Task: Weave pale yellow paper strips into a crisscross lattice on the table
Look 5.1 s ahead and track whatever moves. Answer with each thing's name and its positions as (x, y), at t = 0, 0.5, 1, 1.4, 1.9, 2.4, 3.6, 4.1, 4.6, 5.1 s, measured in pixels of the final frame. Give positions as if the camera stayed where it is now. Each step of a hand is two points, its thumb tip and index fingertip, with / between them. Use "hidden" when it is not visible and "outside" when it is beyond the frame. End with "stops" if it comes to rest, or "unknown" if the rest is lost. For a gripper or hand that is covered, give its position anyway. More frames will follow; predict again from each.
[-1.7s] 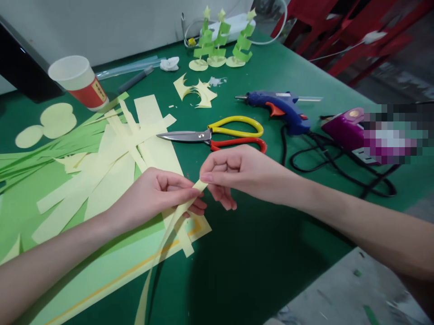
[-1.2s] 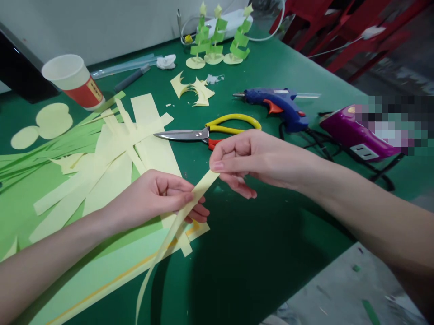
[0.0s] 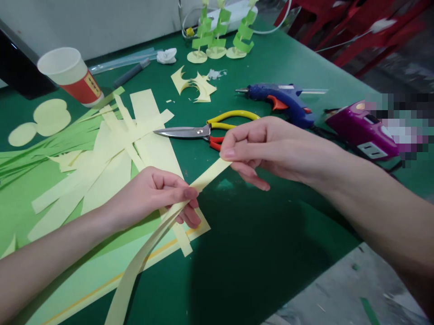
long pale yellow folded paper strip: (165, 227) (158, 218) (162, 235) (181, 191) (186, 183) (191, 182) (191, 185) (193, 190) (186, 184) (184, 179)
left hand: (203, 200)/(200, 215) (195, 179)/(188, 214) (199, 174)/(217, 216) (203, 191)/(209, 202) (205, 189)/(212, 200) (200, 190)/(222, 202) (198, 196)/(213, 209) (202, 200)/(210, 217) (199, 195)/(204, 212) (194, 188)/(204, 208)
right hand: (218, 157)/(232, 165) (226, 129)/(225, 149) (207, 182)/(222, 181) (208, 158)/(223, 168) (220, 142)/(250, 157) (200, 195)/(195, 189) (199, 203)/(194, 198) (202, 200)/(203, 194) (227, 153)/(230, 152) (241, 124)/(236, 119)

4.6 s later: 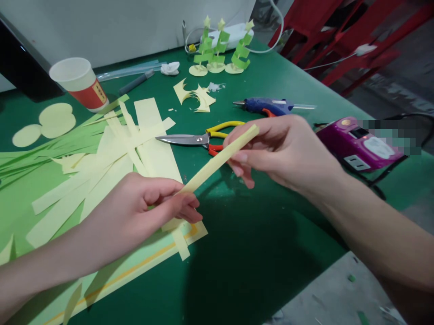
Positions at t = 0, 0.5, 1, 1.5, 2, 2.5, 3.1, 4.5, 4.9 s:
long pale yellow folded paper strip: (188, 189) (185, 184) (191, 186) (217, 159) (267, 107) (281, 138) (314, 92) (233, 153) (208, 170)
left hand: (199, 199)/(204, 215) (195, 192)/(203, 212) (196, 196)/(205, 212) (189, 193)/(197, 206) (186, 190)/(196, 199) (193, 199)/(198, 216) (164, 166)/(170, 178) (173, 172)/(175, 182) (172, 176)/(175, 175)
right hand: (225, 161)/(229, 160) (238, 136)/(234, 132) (208, 184)/(207, 179) (225, 154)/(229, 155) (275, 89)/(297, 99) (197, 200)/(198, 191) (267, 108)/(285, 118) (210, 159)/(202, 165) (190, 169)/(185, 176)

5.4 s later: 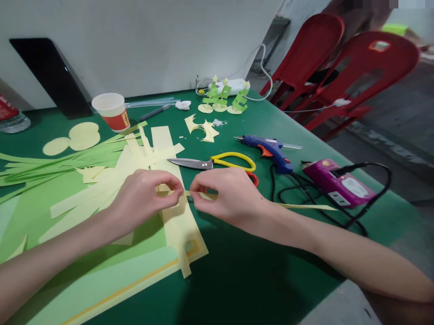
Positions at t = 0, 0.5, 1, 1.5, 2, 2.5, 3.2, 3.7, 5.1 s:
long pale yellow folded paper strip: (210, 196) (232, 185) (231, 190) (217, 200) (231, 190) (206, 177) (211, 185) (190, 191) (194, 197)
left hand: (178, 194)/(181, 198) (174, 188)/(176, 194) (173, 175)/(173, 178) (186, 202)/(190, 207) (172, 188)/(174, 192) (175, 166)/(181, 166) (185, 194)/(190, 198) (183, 191)/(184, 200) (178, 190)/(173, 202)
right hand: (197, 194)/(196, 199) (220, 187)/(220, 195) (221, 192)/(221, 200) (201, 198)/(201, 207) (221, 188)/(223, 199) (222, 175)/(219, 185) (195, 187)/(192, 192) (200, 192)/(201, 196) (209, 197)/(212, 202)

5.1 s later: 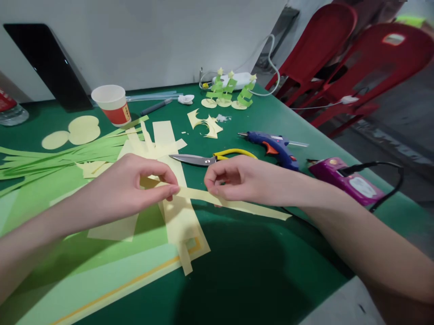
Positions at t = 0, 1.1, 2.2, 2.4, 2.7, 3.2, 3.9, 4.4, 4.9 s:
long pale yellow folded paper strip: (197, 194) (190, 176) (184, 175) (192, 186) (197, 202) (197, 205) (175, 164) (164, 164) (193, 196)
left hand: (181, 187)/(175, 199) (173, 180)/(171, 186) (161, 173)/(159, 184) (182, 186)/(183, 199) (193, 200)/(192, 215) (192, 205)/(192, 220) (151, 159)/(143, 169) (161, 166)/(155, 174) (192, 201)/(191, 214)
right hand: (213, 194)/(215, 199) (212, 172)/(210, 173) (229, 179)/(235, 185) (206, 180)/(205, 180) (198, 199)/(198, 204) (199, 203)/(199, 208) (241, 172)/(252, 185) (261, 134)/(261, 140) (197, 196)/(200, 201)

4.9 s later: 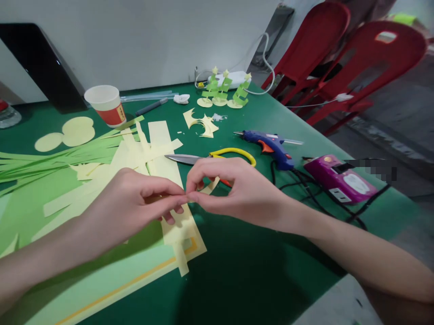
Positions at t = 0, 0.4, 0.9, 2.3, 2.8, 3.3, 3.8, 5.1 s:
long pale yellow folded paper strip: (187, 197) (188, 202) (168, 169) (184, 191) (195, 164) (209, 154) (217, 168) (221, 141)
left hand: (186, 203)/(185, 216) (187, 205)/(185, 220) (150, 170)/(142, 180) (181, 192)/(186, 197) (158, 174)/(154, 178) (135, 168)/(130, 174) (176, 184)/(185, 164) (187, 185)/(177, 199)
right hand: (191, 197)/(194, 202) (192, 205)/(193, 207) (226, 171)/(234, 181) (190, 189)/(188, 195) (235, 151)/(237, 159) (259, 146)/(255, 154) (242, 159)/(255, 170) (195, 163)/(203, 168)

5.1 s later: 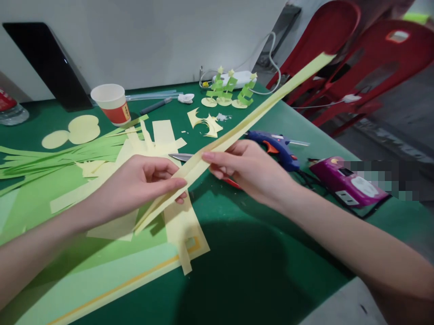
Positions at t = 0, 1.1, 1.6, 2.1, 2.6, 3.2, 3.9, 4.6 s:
long pale yellow folded paper strip: (227, 140) (136, 186) (191, 180) (188, 176) (132, 197) (138, 217) (134, 225) (129, 248)
left hand: (191, 184)/(181, 197) (181, 185)/(190, 175) (184, 186)/(189, 182) (177, 183)/(179, 184) (173, 176)/(172, 186) (185, 193)/(185, 210) (183, 192)/(179, 208) (191, 209)/(188, 230)
right hand: (200, 162)/(208, 167) (191, 186)/(175, 191) (196, 178)/(193, 183) (206, 171)/(201, 184) (241, 127)/(239, 135) (208, 181)/(205, 181) (246, 153)/(245, 160) (200, 207)/(196, 211)

